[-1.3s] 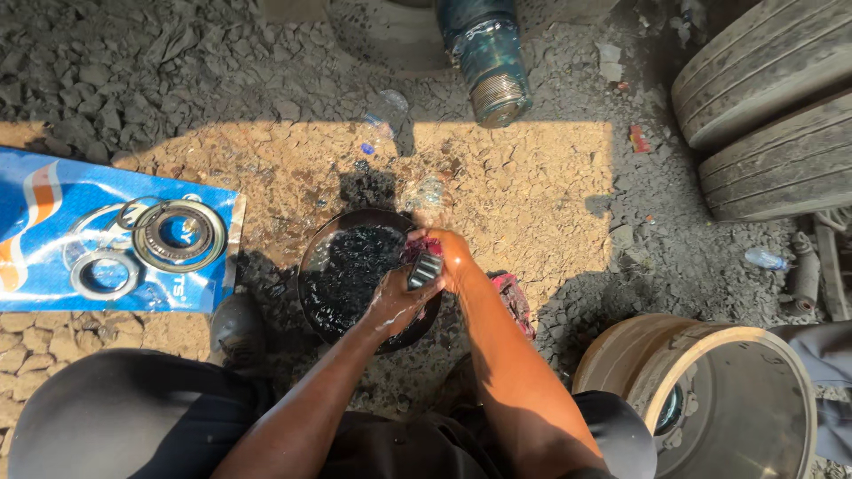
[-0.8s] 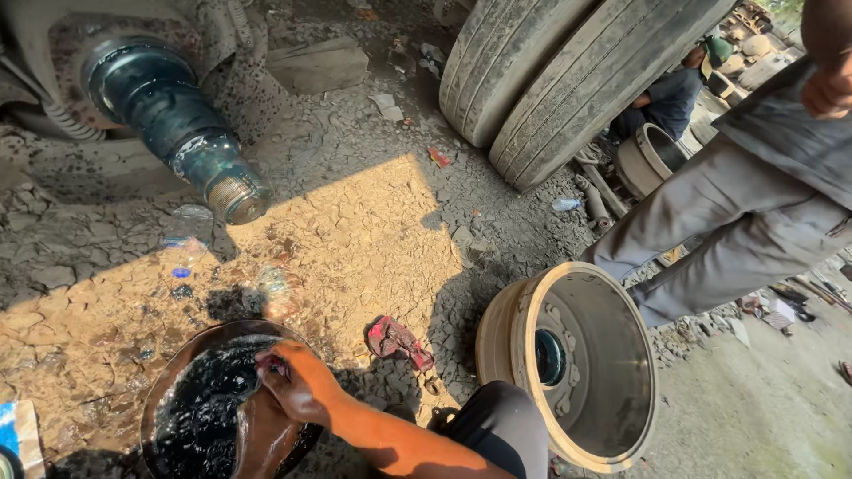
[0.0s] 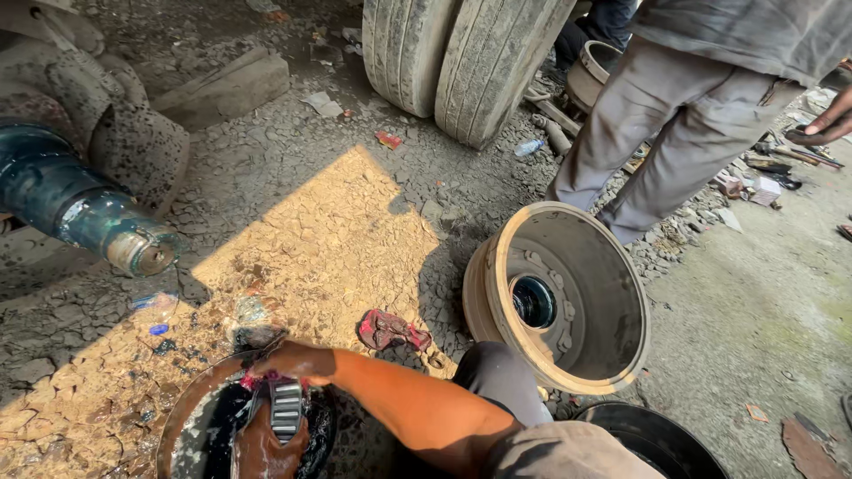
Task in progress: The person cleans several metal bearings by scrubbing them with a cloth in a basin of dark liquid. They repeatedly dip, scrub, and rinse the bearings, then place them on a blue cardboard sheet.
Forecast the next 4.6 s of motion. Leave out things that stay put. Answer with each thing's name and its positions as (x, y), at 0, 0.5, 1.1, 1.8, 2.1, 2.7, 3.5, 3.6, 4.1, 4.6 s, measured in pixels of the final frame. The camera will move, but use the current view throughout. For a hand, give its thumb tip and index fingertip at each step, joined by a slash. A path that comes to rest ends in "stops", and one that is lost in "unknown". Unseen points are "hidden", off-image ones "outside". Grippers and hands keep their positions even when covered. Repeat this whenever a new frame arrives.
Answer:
steel tapered roller bearing: (285, 408) (263, 415) (276, 414) (289, 408) (282, 422) (274, 421) (281, 403) (282, 399) (250, 423) (251, 443)
small wet magenta scrubbing cloth: (256, 381) (241, 387) (246, 374) (245, 395) (249, 388) (249, 399) (247, 427) (258, 380) (284, 394) (281, 367)
left hand: (309, 421)/(281, 407) (297, 428)/(281, 410) (297, 417)/(271, 405) (316, 392)/(282, 378) (314, 394)/(283, 380) (324, 409)/(300, 388) (327, 389)/(310, 374) (312, 399)/(298, 387) (192, 426)/(231, 415) (200, 439)/(225, 454)
right hand: (254, 377)/(273, 381) (242, 394)/(247, 392) (238, 391)/(252, 390) (254, 381)/(257, 382) (255, 398)/(268, 392) (254, 414)/(265, 403) (245, 438)/(245, 433) (263, 374)/(261, 388) (276, 396)/(274, 379) (290, 381)/(269, 373)

